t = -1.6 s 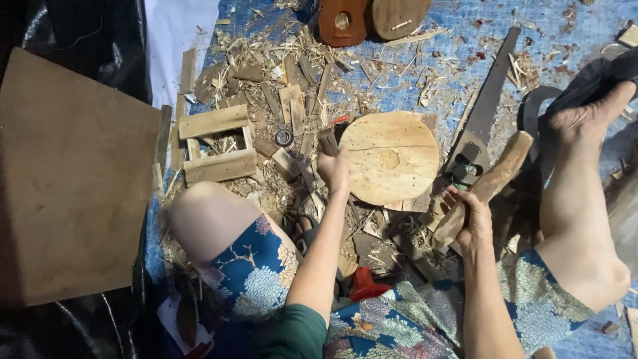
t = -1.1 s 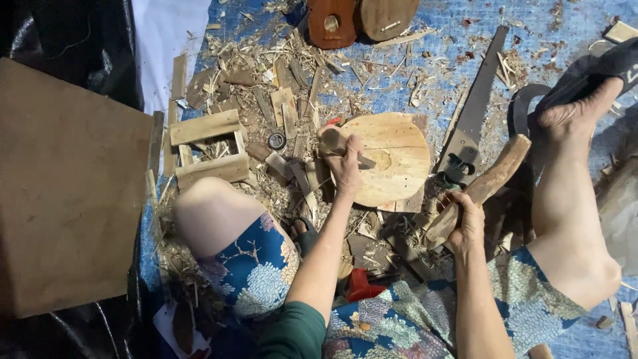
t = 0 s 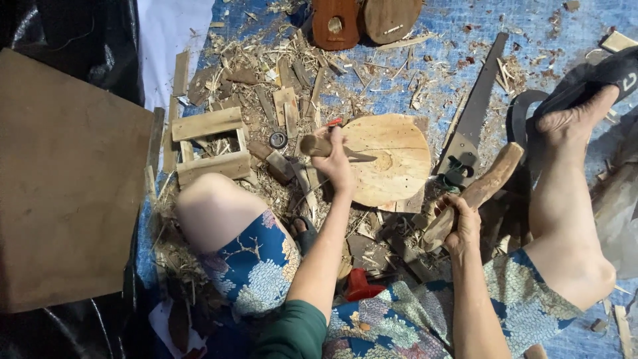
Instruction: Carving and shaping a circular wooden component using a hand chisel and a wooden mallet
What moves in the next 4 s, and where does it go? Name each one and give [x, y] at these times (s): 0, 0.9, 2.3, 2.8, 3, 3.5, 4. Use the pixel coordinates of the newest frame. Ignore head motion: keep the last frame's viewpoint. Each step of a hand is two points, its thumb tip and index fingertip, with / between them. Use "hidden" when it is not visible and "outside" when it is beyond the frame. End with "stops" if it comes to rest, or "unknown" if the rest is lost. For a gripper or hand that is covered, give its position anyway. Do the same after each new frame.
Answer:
wooden-handled chisel: [336, 151] [337, 138] [351, 140] [357, 148] stops
wooden club mallet: [477, 196] [473, 200] [451, 147] [442, 181] [459, 185] stops
left hand: [341, 124]/[331, 126] [334, 110]/[325, 112] [362, 121]/[356, 121] [370, 131]/[361, 130] [365, 127]/[357, 128] [361, 128]/[358, 137] [362, 129]/[360, 140]
right hand: [448, 199]/[458, 196] [447, 204]/[458, 202] [442, 194]/[459, 182] [425, 217]/[442, 204] [435, 214]/[452, 205] [436, 212]/[449, 205] [433, 212]/[447, 207]

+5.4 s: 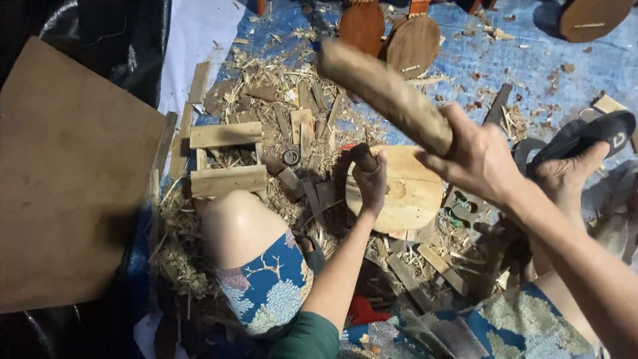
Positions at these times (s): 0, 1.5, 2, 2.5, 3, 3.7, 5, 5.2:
wooden-handled chisel: [370, 168] [369, 178] [360, 179] [349, 181] [358, 177] [370, 176] [377, 170] [386, 171]
wooden club mallet: [424, 122] [395, 151] [489, 223] [480, 223] [477, 223] [475, 222] [444, 114] [424, 156]
left hand: [383, 152]/[382, 159] [378, 157]/[372, 166] [351, 157]/[355, 170] [332, 158]/[336, 170] [356, 151]/[361, 167] [378, 152]/[379, 166] [388, 152]/[383, 155] [400, 149]/[393, 162]
right hand: [423, 159]/[437, 127] [420, 175]/[419, 155] [458, 236]/[472, 229] [450, 238]/[466, 227] [448, 236]/[461, 227] [446, 235]/[458, 225] [449, 148]/[468, 126] [441, 142]/[438, 130]

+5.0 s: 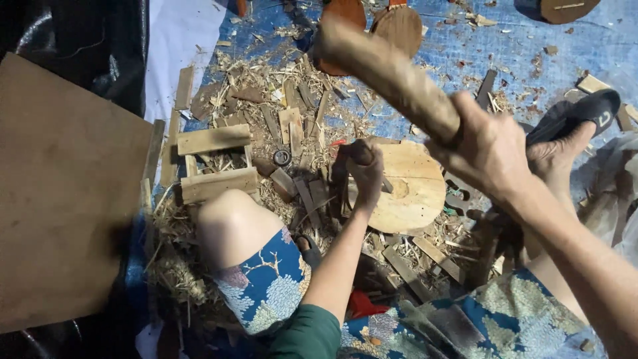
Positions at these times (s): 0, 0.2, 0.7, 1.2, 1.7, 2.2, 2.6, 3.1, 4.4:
wooden-handled chisel: [369, 167] [377, 166] [381, 172] [362, 163] [390, 180] [429, 217] [428, 216] [424, 211] [406, 188]
wooden club mallet: [429, 108] [412, 150] [419, 144] [443, 154] [457, 205] [460, 206] [456, 206] [452, 208] [540, 192]
left hand: [379, 148]/[374, 151] [390, 145]/[384, 158] [396, 162]/[392, 156] [366, 140]/[363, 150] [414, 177]/[403, 185] [461, 222]/[455, 226] [456, 223]/[452, 222] [450, 216]/[448, 214] [432, 178]/[428, 183]
right hand: [436, 141]/[453, 118] [428, 136]/[425, 124] [439, 130]/[440, 129] [431, 189]/[446, 167] [431, 221]/[445, 215] [432, 233]/[446, 220] [425, 239]/[438, 220] [424, 230]/[437, 217] [489, 237]/[502, 221]

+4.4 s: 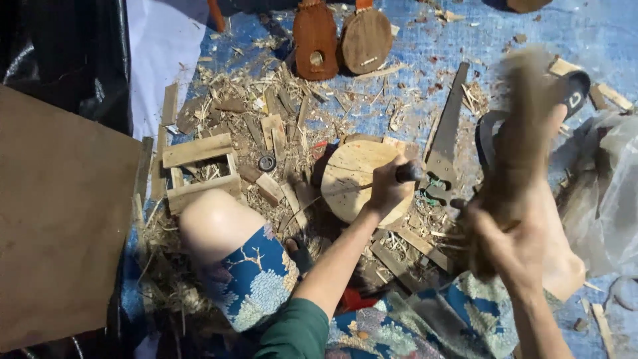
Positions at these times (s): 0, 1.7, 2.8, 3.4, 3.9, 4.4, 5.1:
wooden-handled chisel: [392, 178] [303, 162] [321, 182] [338, 165] [346, 159] [409, 206] [411, 203]
wooden club mallet: [513, 170] [448, 213] [448, 208] [445, 211] [443, 211] [448, 212] [451, 209]
left hand: [416, 166]/[413, 172] [308, 134]/[298, 144] [318, 154]/[316, 158] [346, 141]/[345, 147] [365, 141]/[356, 138] [445, 216]/[434, 211] [446, 205]/[437, 206]
right hand: [469, 217]/[481, 201] [427, 218]/[435, 219] [430, 208]/[432, 203] [427, 209]/[429, 206] [425, 208]/[428, 204] [441, 214]/[435, 214] [430, 216]/[435, 210]

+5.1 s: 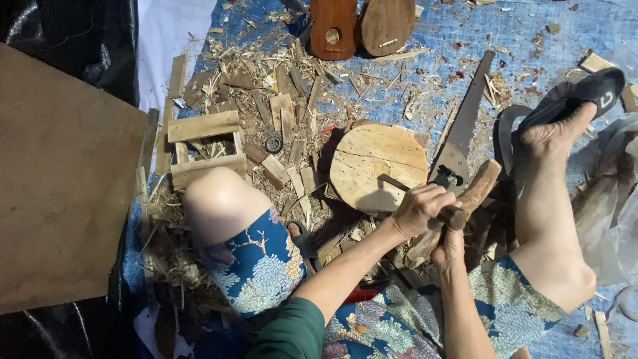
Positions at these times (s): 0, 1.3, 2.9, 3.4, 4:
wooden-handled chisel: [422, 199] [421, 191] [407, 171] [405, 173] [416, 190]
wooden club mallet: [462, 209] [463, 205] [558, 191] [472, 201] [485, 196]
left hand: [459, 205]/[449, 205] [453, 195]/[446, 193] [435, 166]/[432, 164] [428, 170]/[426, 166] [439, 191]/[440, 190]
right hand: [439, 215]/[444, 209] [436, 215]/[443, 208] [495, 215]/[503, 206] [445, 233]/[467, 210] [452, 211]/[466, 209]

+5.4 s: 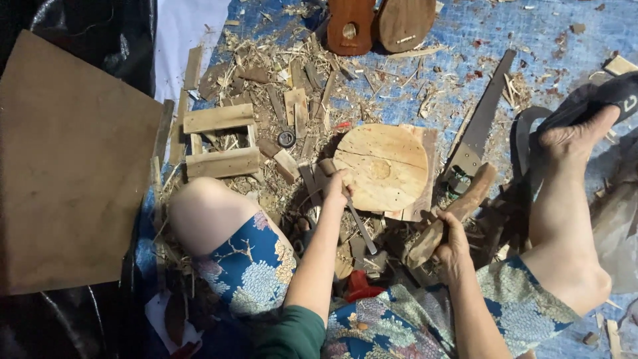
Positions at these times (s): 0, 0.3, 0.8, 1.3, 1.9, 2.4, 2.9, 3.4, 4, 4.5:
wooden-handled chisel: [347, 201] [321, 171] [332, 151] [333, 160] [333, 159] [340, 153] [357, 158] [361, 152] [364, 156] [331, 162]
wooden club mallet: [453, 216] [458, 222] [460, 219] [459, 213] [453, 210] [425, 176] [392, 144] [400, 113] [411, 159] [435, 210]
left hand: [346, 167]/[338, 173] [316, 143]/[305, 150] [330, 131]/[316, 133] [338, 136]/[320, 136] [333, 131]/[332, 147] [349, 135]/[347, 143] [376, 141]/[369, 147] [376, 146]/[372, 151] [376, 151]/[372, 156] [325, 140]/[324, 147]
right hand: [440, 215]/[437, 216] [441, 218]/[445, 218] [439, 218]/[453, 218] [436, 216]/[450, 215] [429, 222]/[441, 218] [420, 205]/[431, 179] [405, 159]/[397, 134] [405, 147]/[415, 116] [410, 184]/[422, 157] [418, 220]/[430, 217]

